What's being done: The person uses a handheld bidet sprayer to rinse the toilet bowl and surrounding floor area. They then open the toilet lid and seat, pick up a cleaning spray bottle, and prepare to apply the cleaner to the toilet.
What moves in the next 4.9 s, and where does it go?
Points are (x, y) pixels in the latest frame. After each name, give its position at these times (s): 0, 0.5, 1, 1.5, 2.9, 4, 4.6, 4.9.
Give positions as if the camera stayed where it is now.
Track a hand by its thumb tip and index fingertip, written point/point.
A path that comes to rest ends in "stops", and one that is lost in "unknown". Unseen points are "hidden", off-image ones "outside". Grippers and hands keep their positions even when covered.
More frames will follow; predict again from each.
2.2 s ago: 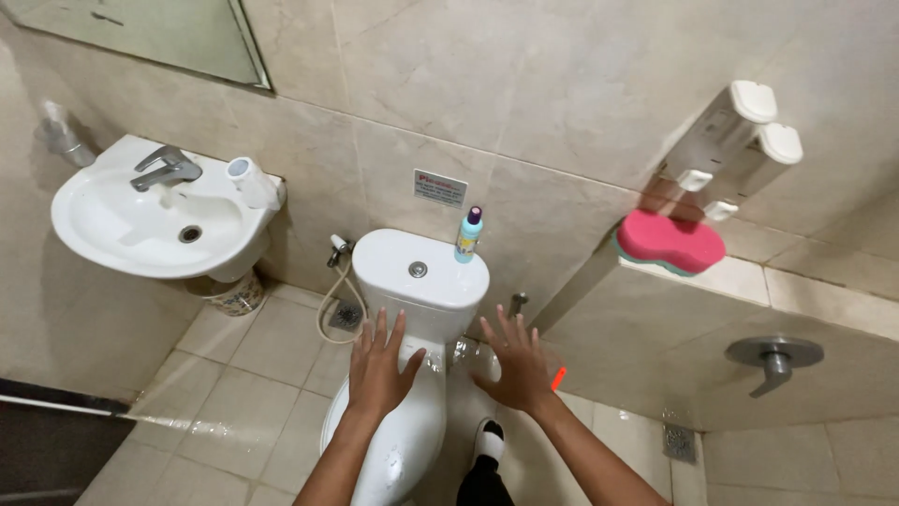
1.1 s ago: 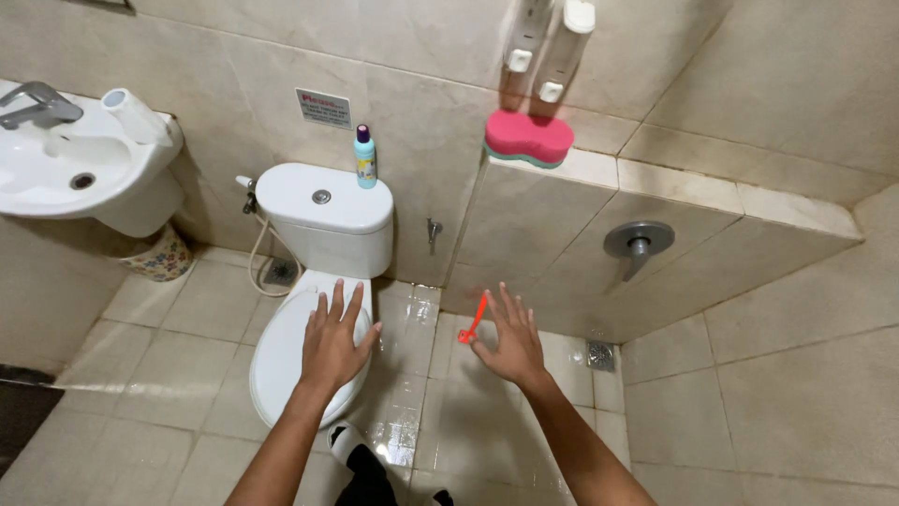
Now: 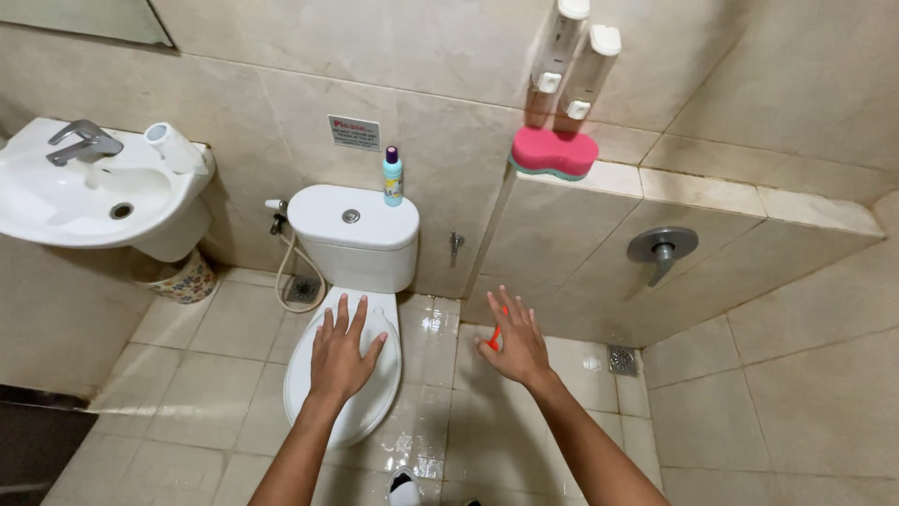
white toilet lid: (346, 377) (346, 377) (346, 377) (346, 377) (346, 377) (319, 354) (313, 316) (338, 287)
left hand: (383, 337)/(363, 297) (332, 343)/(305, 307) (311, 363)/(276, 336) (321, 388)/(282, 372) (335, 410)/(312, 378) (322, 397)/(307, 386) (327, 320)/(319, 313) (339, 280)/(334, 265)
right hand: (478, 343)/(490, 291) (437, 336)/(440, 283) (415, 325)/(405, 281) (414, 327)/(395, 288) (367, 383)/(348, 356) (354, 381)/(351, 366) (361, 319)/(358, 314) (370, 283)/(370, 281)

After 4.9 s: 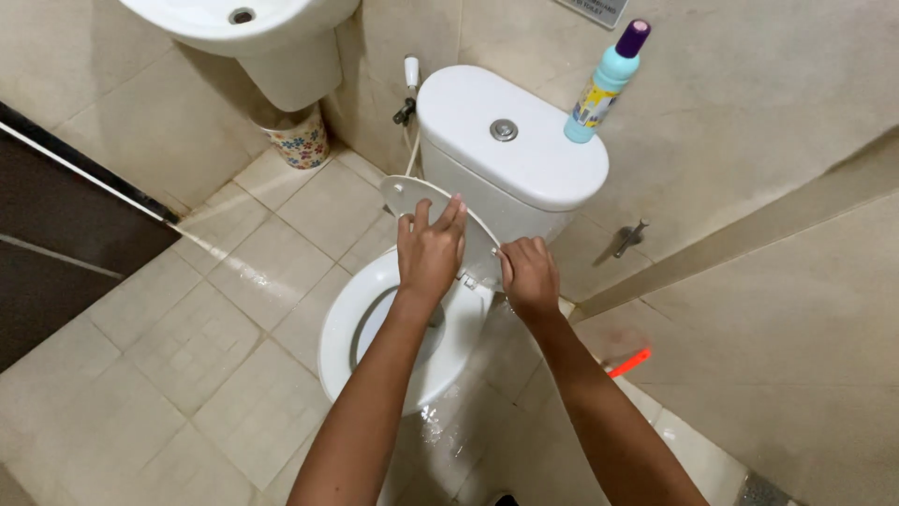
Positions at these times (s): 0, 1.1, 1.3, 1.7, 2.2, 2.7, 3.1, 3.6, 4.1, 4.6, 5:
white toilet lid: (464, 242) (470, 223) (473, 193) stops
white toilet seat ring: (398, 330) (398, 330) (398, 330) (398, 330) (410, 278) (414, 284) (420, 289) (433, 255) (464, 206) (464, 200) (462, 207)
left hand: (459, 230)/(462, 205) (459, 263)/(464, 207) (406, 338)/(401, 292) (371, 408)/(363, 362) (364, 417)/(356, 369) (366, 422)/(352, 369) (374, 406)/(357, 352) (423, 317)/(408, 259) (460, 212)/(463, 171) (461, 210)/(470, 156) (448, 216)/(462, 158)
right hand: (500, 253)/(501, 251) (510, 262)/(522, 242) (493, 323)/(506, 305) (433, 384)/(438, 359) (411, 390)/(404, 365) (408, 386)/(403, 368) (421, 382)/(415, 363) (468, 297)/(470, 294) (512, 213)/(513, 219) (514, 203)/(512, 199) (504, 239)/(511, 203)

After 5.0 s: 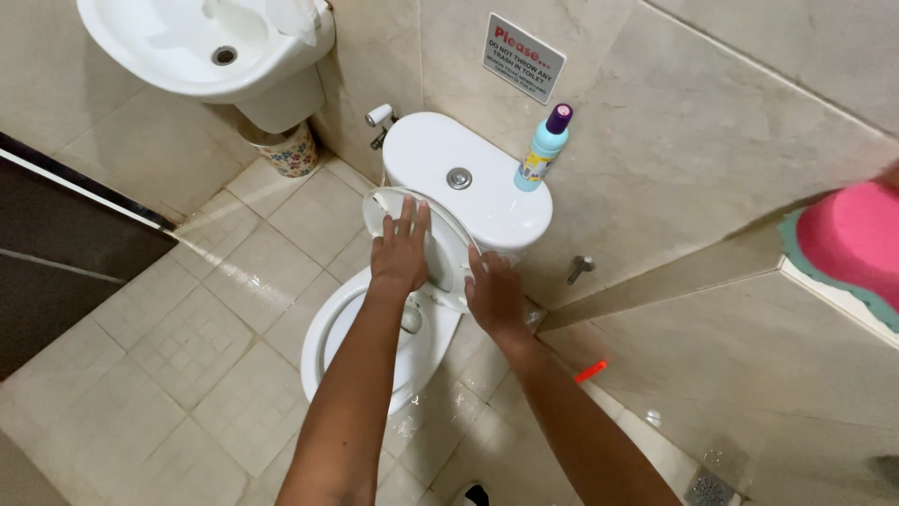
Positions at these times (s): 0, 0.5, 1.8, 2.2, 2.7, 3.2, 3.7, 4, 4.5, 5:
light blue cleaner bottle: (539, 156) (539, 156) (539, 156) (539, 156) (539, 156) (556, 156) (563, 204) (594, 296) (646, 415) (672, 446)
purple bottle cap: (559, 118) (559, 118) (559, 118) (559, 118) (559, 118) (571, 118) (572, 170) (603, 284) (673, 438) (707, 486)
left hand: (411, 262)/(424, 204) (396, 318)/(387, 259) (503, 349)/(510, 273) (511, 279)/(522, 210) (541, 191)/(562, 129) (542, 176)/(563, 123) (552, 198)/(570, 153) (569, 300)/(595, 282) (624, 421)/(622, 423) (661, 473)/(683, 455)
right hand: (466, 282)/(473, 248) (493, 343)/(507, 292) (602, 342)/(653, 283) (572, 257)/(617, 210) (545, 182)/(581, 149) (544, 169)/(560, 154) (534, 224)/(557, 193) (568, 316)/(577, 270) (613, 420)/(631, 371) (633, 449)/(651, 395)

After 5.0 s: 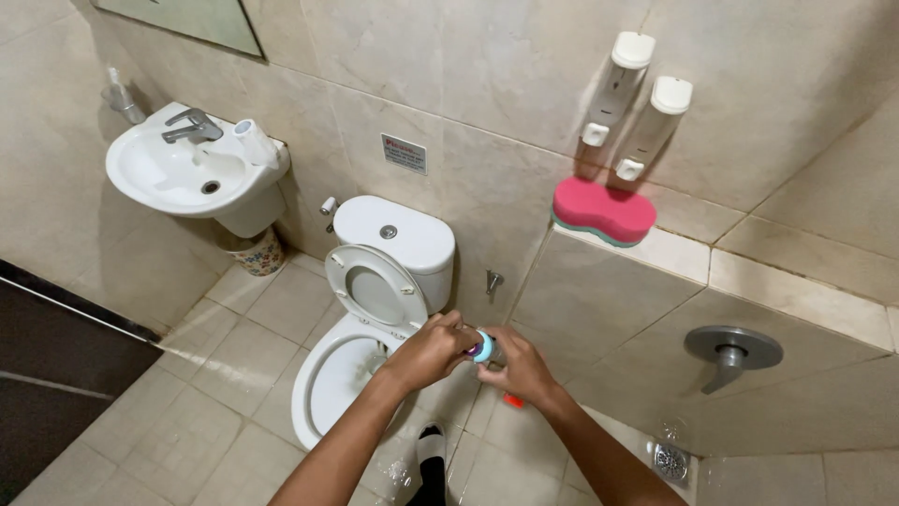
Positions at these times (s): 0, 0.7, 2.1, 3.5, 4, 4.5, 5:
purple bottle cap: (472, 346) (472, 346) (460, 336) (482, 347) stops
left hand: (472, 360)/(481, 347) (466, 356)/(482, 340) (473, 345)/(457, 332) (475, 361)/(478, 333) (477, 361)/(485, 341) stops

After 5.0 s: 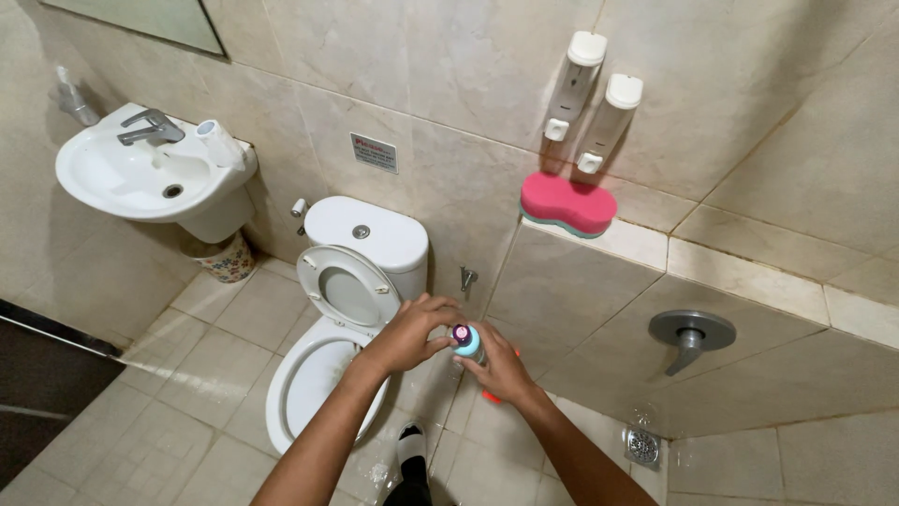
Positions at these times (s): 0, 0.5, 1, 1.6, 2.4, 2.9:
light blue cleaner bottle: (471, 344) (473, 347) (471, 347) (469, 345) (469, 338) (451, 302)
purple bottle cap: (461, 333) (465, 334) (462, 336) (458, 333) (459, 323) (416, 282)
left hand: (451, 347)/(465, 325) (453, 348)/(470, 323) (451, 346)/(467, 325) (448, 344)/(462, 324) (463, 336)/(453, 315) (416, 295)/(417, 275)
right hand: (456, 359)/(463, 325) (458, 359)/(468, 320) (458, 360)/(468, 320) (456, 359)/(465, 321) (458, 354)/(464, 320) (439, 316)/(449, 289)

